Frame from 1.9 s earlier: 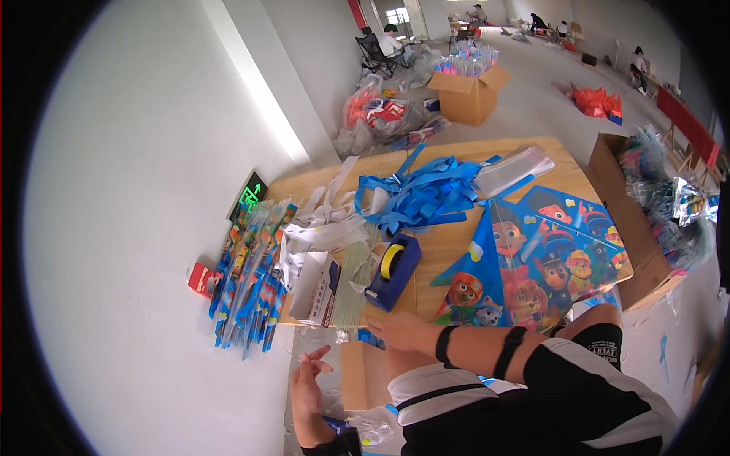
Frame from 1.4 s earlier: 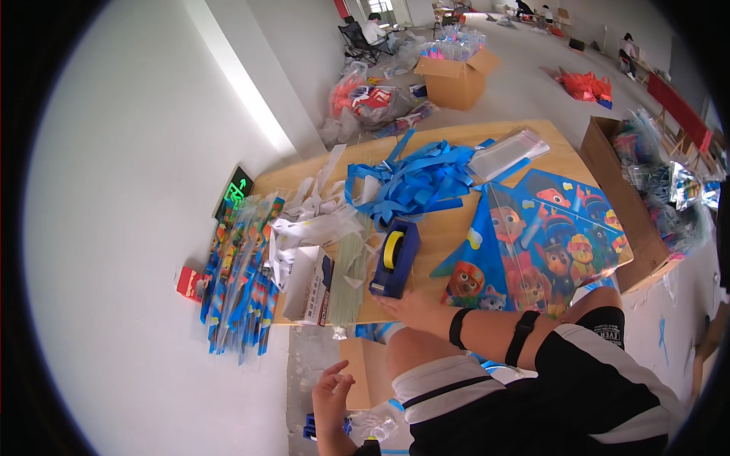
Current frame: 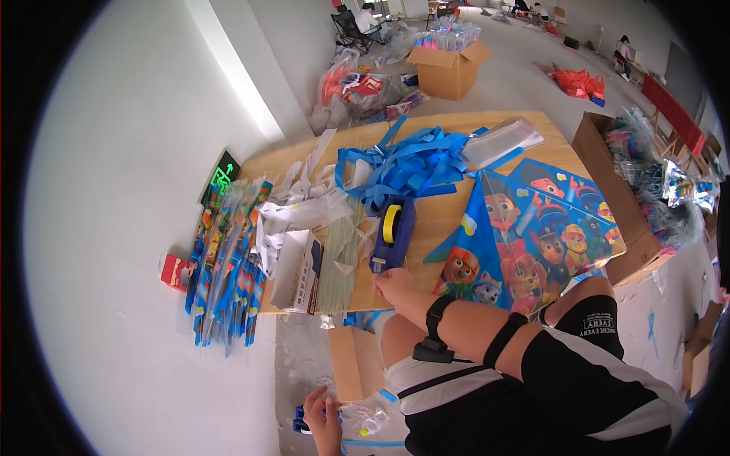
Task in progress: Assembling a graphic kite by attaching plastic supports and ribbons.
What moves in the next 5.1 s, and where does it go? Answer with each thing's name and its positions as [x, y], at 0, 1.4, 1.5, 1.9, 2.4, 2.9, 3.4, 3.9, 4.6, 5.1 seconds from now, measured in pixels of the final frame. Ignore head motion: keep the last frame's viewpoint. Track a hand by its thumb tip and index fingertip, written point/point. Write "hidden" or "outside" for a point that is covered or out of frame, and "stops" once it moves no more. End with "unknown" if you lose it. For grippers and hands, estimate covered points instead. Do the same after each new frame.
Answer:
long clear tape strip: [376, 271] [597, 283] [602, 281] [595, 275] [586, 279] [580, 283] [596, 280] [576, 282] [578, 220] [570, 208]
left hand: [328, 399]/[334, 401] [473, 363]/[470, 358] [475, 362]/[474, 356] [521, 371]/[523, 367] [529, 373]/[527, 369] [520, 373]/[521, 370] [479, 346]/[477, 321] [479, 328]/[472, 324] [521, 202]/[518, 203] [519, 184]/[515, 184]
right hand: [372, 276]/[375, 287] [615, 273]/[614, 262] [618, 277]/[618, 264] [606, 275]/[615, 259] [606, 270]/[604, 260] [597, 275]/[596, 265] [625, 266]/[626, 256] [635, 263]/[641, 251] [623, 243]/[629, 238] [609, 229]/[617, 222]

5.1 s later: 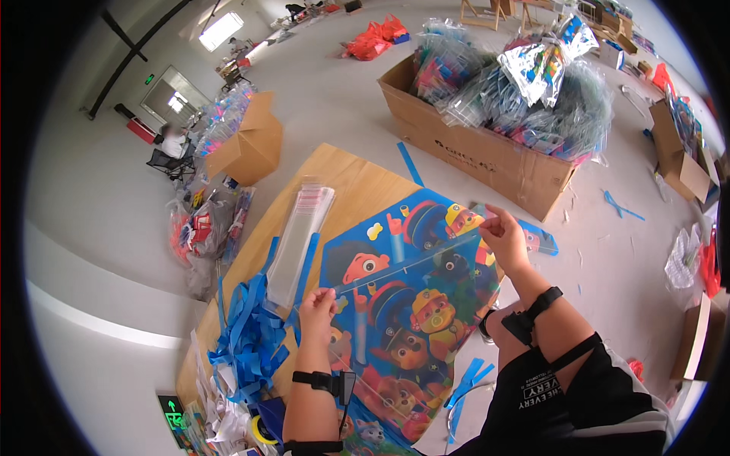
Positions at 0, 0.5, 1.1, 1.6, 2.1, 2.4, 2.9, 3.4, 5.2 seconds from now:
right hand: [480, 231]/[486, 210] [476, 234]/[481, 212] [472, 236]/[474, 212] [473, 237]/[474, 211] [474, 237]/[472, 213] [472, 237]/[472, 214] [475, 237]/[473, 215] [473, 239]/[470, 216] [473, 243]/[467, 223]

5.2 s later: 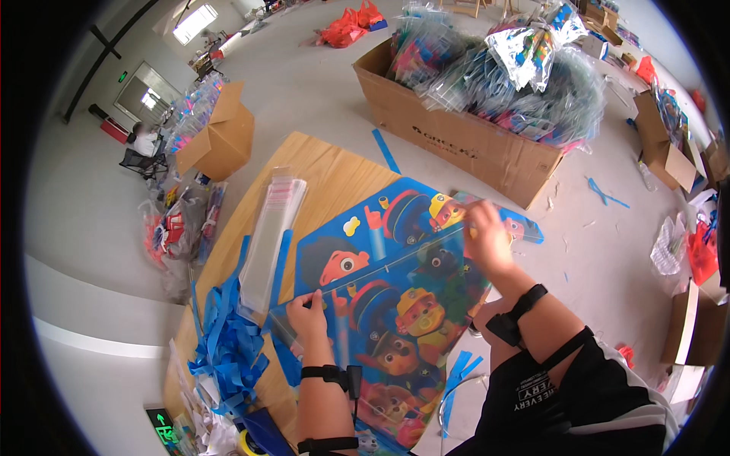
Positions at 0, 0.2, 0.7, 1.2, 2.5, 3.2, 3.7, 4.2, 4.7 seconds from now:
left hand: [317, 293]/[312, 298] [318, 293]/[313, 298] [313, 297]/[302, 303] [348, 308]/[331, 285] [353, 306]/[332, 285] [350, 308]/[329, 287] [341, 309]/[316, 294] [271, 447]/[264, 442] [262, 447]/[276, 446]
right hand: [460, 236]/[452, 215] [418, 279]/[416, 241] [427, 271]/[427, 234] [429, 269]/[430, 231] [414, 280]/[394, 265] [477, 244]/[461, 236] [528, 338]/[523, 348] [506, 336]/[505, 344] [482, 348]/[480, 351]

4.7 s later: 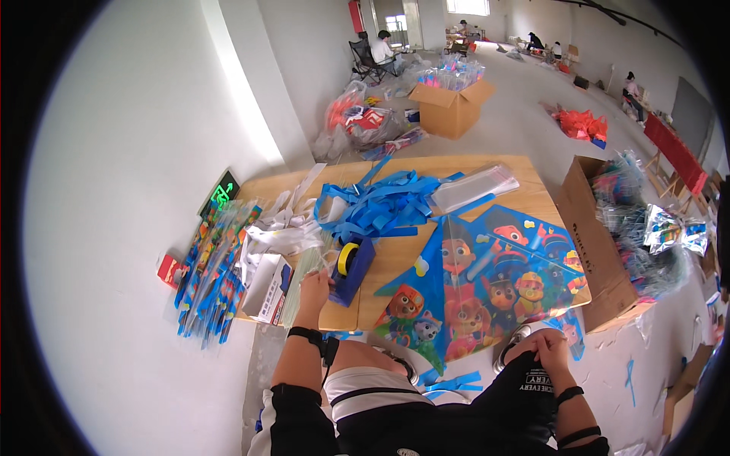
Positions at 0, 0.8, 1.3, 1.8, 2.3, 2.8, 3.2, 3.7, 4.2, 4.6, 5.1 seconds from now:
short clear tape strip: hidden [321, 293] [342, 296] [487, 326] [508, 333] [542, 314] [550, 311] [568, 279] stops
left hand: [325, 271]/[331, 284] [324, 297]/[319, 303] [353, 305]/[357, 304] [478, 311]/[490, 342] [498, 316]/[506, 340] [534, 317]/[531, 314] [543, 313]/[540, 310] [562, 279]/[556, 278] stops
right hand: [539, 338]/[534, 342] [540, 337]/[535, 341] [536, 341]/[535, 342] [498, 340]/[497, 325] [517, 343]/[518, 333] [552, 315]/[554, 308] [552, 313]/[557, 310] [570, 284]/[578, 281] stops

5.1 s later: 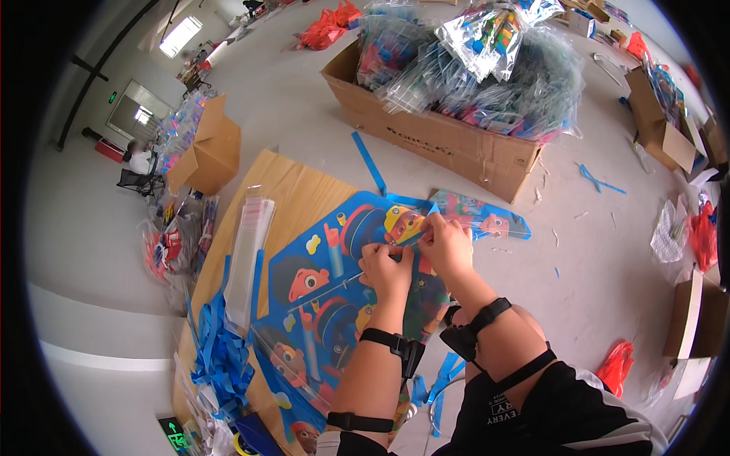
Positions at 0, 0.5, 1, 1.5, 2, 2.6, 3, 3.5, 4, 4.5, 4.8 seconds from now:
left hand: [409, 249]/[400, 255] [400, 253]/[390, 250] [404, 271]/[398, 246] [392, 265]/[379, 240] [304, 421]/[302, 415] outside [248, 440]/[267, 437] outside outside outside outside/[338, 446]
right hand: [424, 241]/[428, 230] [434, 234]/[437, 223] [427, 251]/[418, 240] [434, 248]/[426, 232] [394, 311]/[397, 303] [462, 335]/[460, 339] [467, 328]/[467, 334] [467, 323]/[468, 329] [466, 334]/[467, 339] outside outside

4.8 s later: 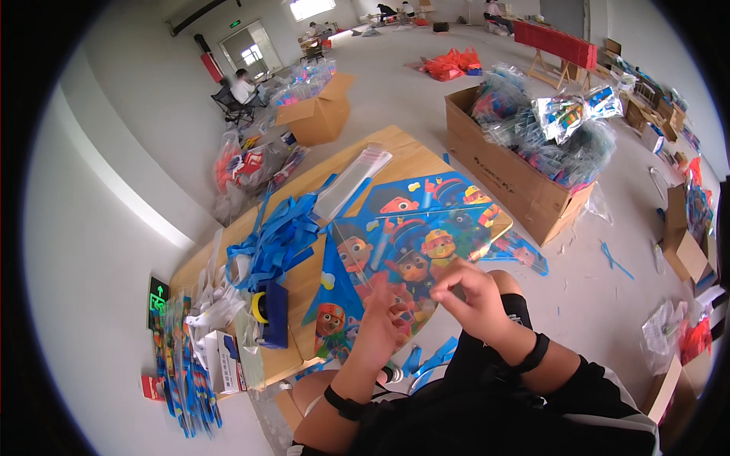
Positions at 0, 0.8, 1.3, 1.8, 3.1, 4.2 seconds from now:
small clear tape piece: [427, 296] [455, 229] [426, 222] [424, 222] [423, 224] [431, 216]
left hand: [384, 291]/[398, 282] [453, 237]/[453, 240] [424, 227]/[420, 235] [422, 227]/[417, 236] [424, 230]/[414, 240] [424, 230]/[428, 217]
right hand: [434, 295]/[437, 290] [463, 224]/[462, 218] [431, 217]/[432, 214] [428, 217]/[430, 216] [427, 219]/[431, 208] [445, 201]/[443, 196]

